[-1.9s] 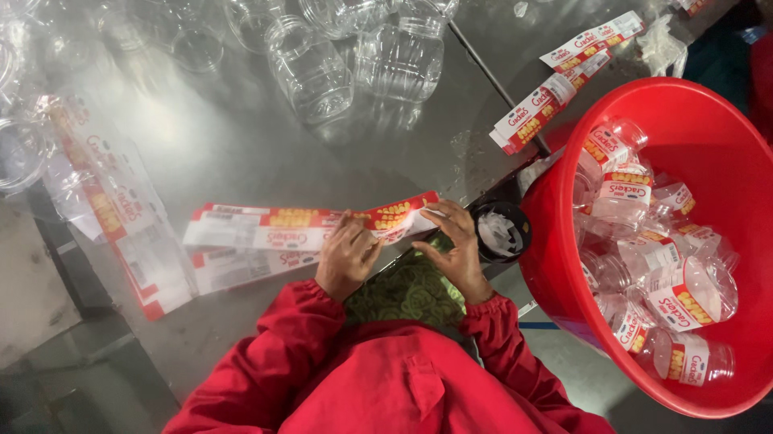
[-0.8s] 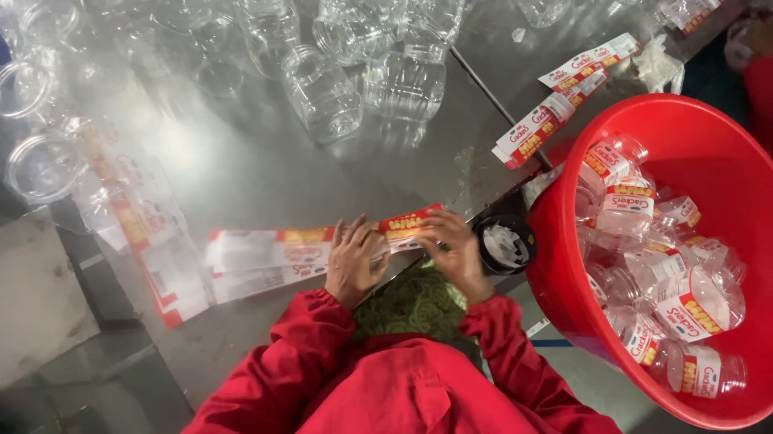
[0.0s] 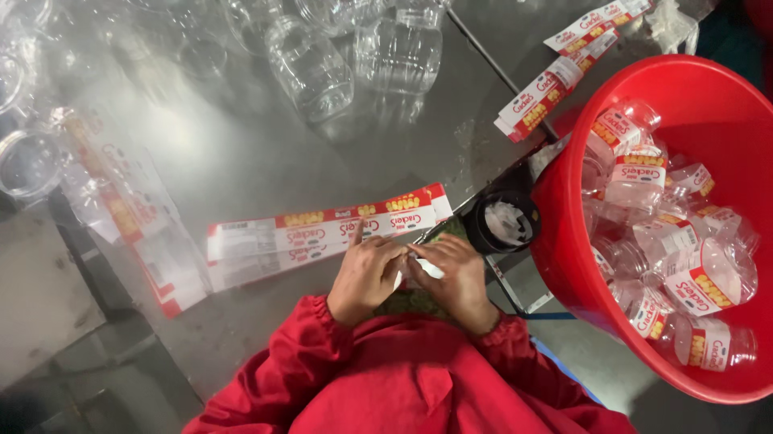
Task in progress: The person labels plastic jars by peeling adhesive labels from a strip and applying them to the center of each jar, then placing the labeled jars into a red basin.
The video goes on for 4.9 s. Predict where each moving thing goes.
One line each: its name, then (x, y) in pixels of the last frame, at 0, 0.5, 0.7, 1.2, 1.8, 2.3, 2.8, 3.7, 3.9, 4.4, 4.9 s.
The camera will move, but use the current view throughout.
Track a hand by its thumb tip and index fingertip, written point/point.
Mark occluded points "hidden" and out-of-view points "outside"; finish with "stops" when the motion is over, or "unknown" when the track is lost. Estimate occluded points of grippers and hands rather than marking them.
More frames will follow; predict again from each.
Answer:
clear plastic jar: (310, 70) (310, 70) (310, 70) (310, 70) (310, 70) (310, 70) (310, 70) (323, 130) (326, 141) (391, 230) (422, 298)
red and white Crackers label: (413, 265) (403, 258) (413, 254) (417, 294) (403, 272) (397, 260) (378, 239) (494, 260) (495, 257) (544, 271) (433, 322)
left hand: (401, 262)/(407, 258) (392, 243)/(392, 238) (393, 242)/(389, 234) (402, 282)/(402, 274) (404, 265)/(406, 256) (391, 251)/(395, 242) (352, 228)/(352, 218) (372, 166)/(353, 110) (355, 169)/(342, 99) (391, 229)/(369, 170) (410, 304)/(404, 279)
right hand: (411, 262)/(415, 247) (455, 235)/(446, 236) (409, 280)/(418, 247) (415, 291)/(415, 282) (415, 263)/(419, 251) (492, 225)/(483, 239) (489, 238)/(486, 226) (523, 262)/(522, 253) (525, 259)/(527, 249) (581, 266)/(579, 257) (446, 297)/(454, 290)

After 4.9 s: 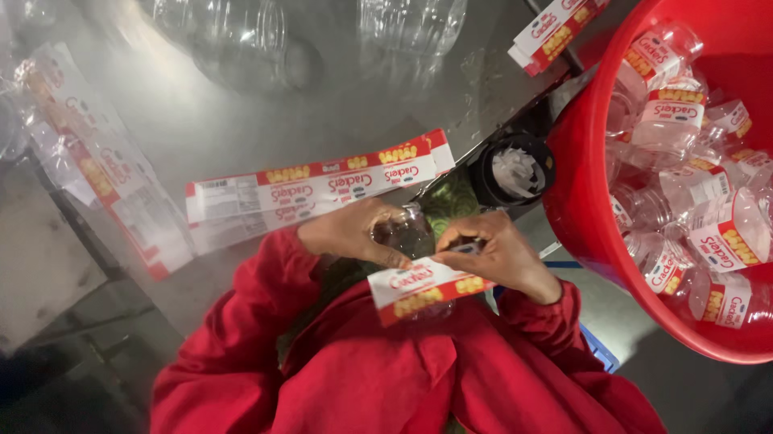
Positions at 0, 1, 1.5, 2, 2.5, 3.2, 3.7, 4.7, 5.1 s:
clear plastic jar: (414, 263) (451, 188) (467, 210) (461, 212) (724, 182) (641, 205) stops
red and white Crackers label: (425, 288) (456, 203) (483, 210) (474, 212) (731, 176) (641, 206) stops
red and white Crackers label: (318, 184) (318, 184) (318, 184) (318, 184) (318, 184) (300, 194) (350, 158) (384, 266) (400, 315)
left hand: (404, 269)/(398, 242) (428, 208)/(409, 164) (455, 252)/(436, 171) (448, 231)/(433, 178) (388, 203)/(395, 180) (389, 201)/(386, 194) (431, 237)/(435, 229) (370, 208)/(361, 188) (399, 266)/(389, 262)
right hand: (442, 261)/(450, 254) (441, 266)/(448, 250) (470, 261)/(490, 256) (487, 221)/(509, 179) (549, 208)/(549, 204) (415, 204)/(416, 195) (456, 230)/(458, 223) (405, 256)/(405, 262) (417, 270)/(430, 270)

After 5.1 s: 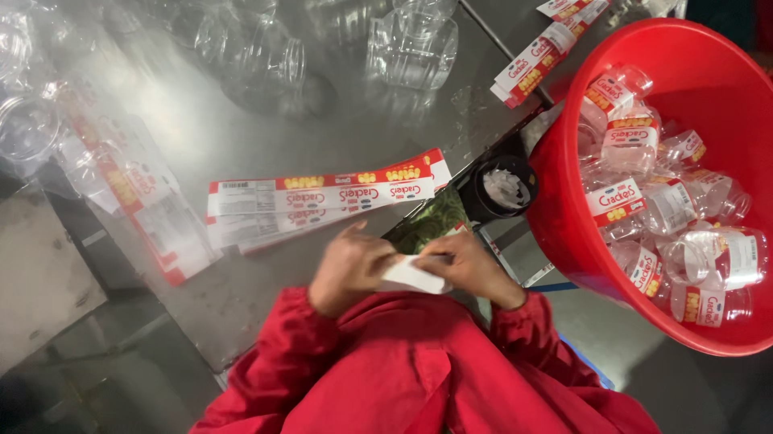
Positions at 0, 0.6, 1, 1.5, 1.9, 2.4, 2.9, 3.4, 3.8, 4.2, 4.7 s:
clear plastic jar: (250, 48) (250, 48) (250, 48) (250, 48) (250, 48) (278, 95) (368, 188) (409, 254) (416, 250) (443, 227) (430, 193)
red and white Crackers label: (414, 274) (401, 242) (409, 230) (371, 219) (422, 217) (509, 211) (528, 199) (473, 257) (416, 255) (449, 229) (442, 196)
left hand: (402, 260)/(393, 258) (397, 249)/(400, 240) (390, 237)/(398, 231) (346, 217)/(344, 209) (403, 217)/(400, 201) (312, 129)/(286, 49) (373, 201)/(333, 129) (404, 250)/(393, 236) (393, 266)/(415, 225) (426, 242)/(426, 189) (417, 208)/(398, 193)
right hand: (418, 268)/(430, 268) (410, 243)/(411, 231) (430, 217)/(416, 224) (522, 164)/(512, 156) (434, 232)/(422, 221) (517, 231)/(518, 225) (546, 217)/(544, 208) (487, 240)/(485, 237) (472, 237)/(482, 229) (496, 222)/(491, 221) (435, 270)/(434, 267)

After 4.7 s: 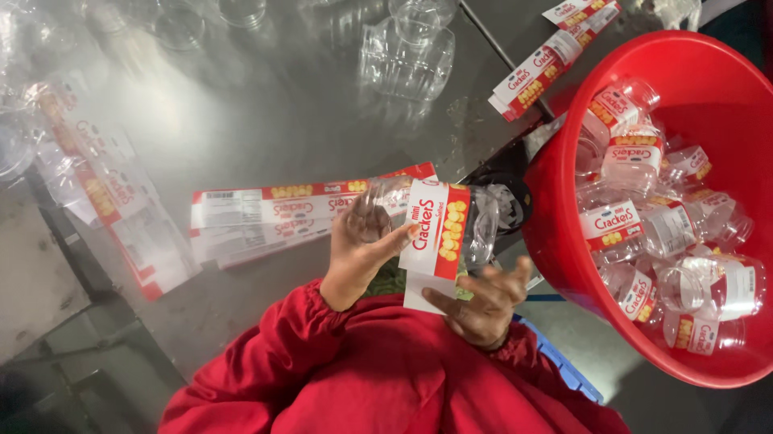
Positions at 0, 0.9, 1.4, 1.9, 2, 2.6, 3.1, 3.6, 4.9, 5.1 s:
clear plastic jar: (425, 222) (612, 217) (739, 208) stops
red and white Crackers label: (436, 233) (606, 223) (743, 210) stops
red and white Crackers label: (312, 205) (312, 205) (314, 209) (314, 208) (317, 207) (414, 188) (413, 227) (417, 233) (412, 261) (411, 251)
left hand: (414, 229)/(395, 212) (431, 243)/(429, 205) (390, 223)/(388, 218) (393, 227)/(382, 221) (384, 225)/(386, 204) (422, 255)/(429, 246) (403, 230)/(404, 222) (380, 224)/(356, 196) (400, 257)/(404, 249) (398, 242)/(400, 237)
right hand: (429, 294)/(427, 293) (630, 246)/(689, 237) (424, 240)/(434, 212) (414, 225)/(415, 214) (435, 221)/(431, 217) (433, 249)/(437, 238) (480, 214)/(470, 214) (435, 239)/(427, 252) (429, 232)/(421, 232) (445, 232)/(437, 233)

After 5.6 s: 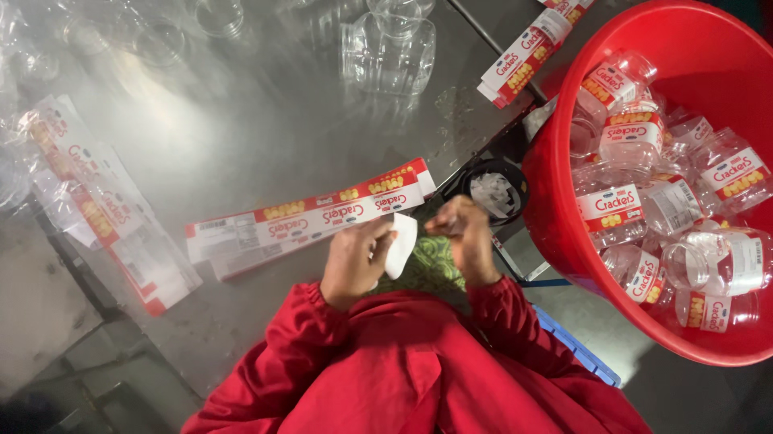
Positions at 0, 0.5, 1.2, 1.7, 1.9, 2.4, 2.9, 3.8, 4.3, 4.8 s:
clear plastic jar: (388, 54) (388, 54) (391, 100) (410, 286) (409, 287) (435, 245) (415, 204) (420, 239) (433, 234) (701, 207)
red and white Crackers label: (400, 245) (362, 221) (453, 292) (453, 295) (419, 305) (438, 251) (423, 214) (439, 236) (439, 234) (697, 207)
left hand: (394, 240)/(393, 234) (345, 207)/(344, 202) (358, 86)/(359, 83) (406, 279)/(414, 257) (393, 288)/(409, 256) (410, 256)/(406, 203) (398, 215)/(386, 197) (423, 266)/(386, 210) (417, 247)/(402, 222) (371, 230)/(378, 206)
right hand: (450, 210)/(448, 220) (463, 213)/(465, 202) (481, 288)/(474, 283) (460, 269)/(461, 266) (429, 280)/(441, 272) (478, 238)/(482, 234) (431, 284)/(425, 285) (442, 250)/(479, 196) (460, 230)/(462, 203) (577, 215)/(580, 210)

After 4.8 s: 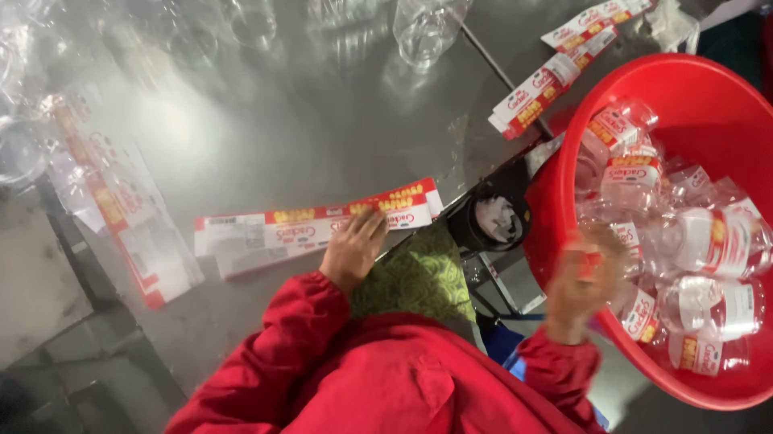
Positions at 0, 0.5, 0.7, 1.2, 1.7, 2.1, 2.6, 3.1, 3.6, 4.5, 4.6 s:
clear plastic jar: (428, 30) (428, 30) (428, 30) (428, 30) (428, 30) (428, 30) (428, 30) (428, 30) (428, 30) outside outside
red and white Crackers label: (315, 224) (316, 219) (483, 194) (414, 262) (409, 241) (422, 244) (425, 234) (410, 295) (379, 263) (528, 256) (529, 245)
left hand: (377, 237)/(385, 214) (381, 238)/(378, 229) (373, 227)/(369, 198) (404, 262)/(416, 248) (397, 242)/(395, 232) (379, 242)/(360, 206) (328, 219)/(320, 211) (394, 277)/(393, 277) (356, 241)/(357, 232) (498, 53)/outside (494, 16)/outside
right hand: (581, 241)/(585, 236) (424, 233)/(419, 222) (585, 198)/(586, 196) (424, 254)/(427, 241) (461, 238)/(451, 234) (427, 252)/(420, 262) (479, 238)/(476, 236) (396, 279)/(397, 265) (494, 214)/(484, 227) (517, 262)/(515, 261) (512, 263)/(507, 259)

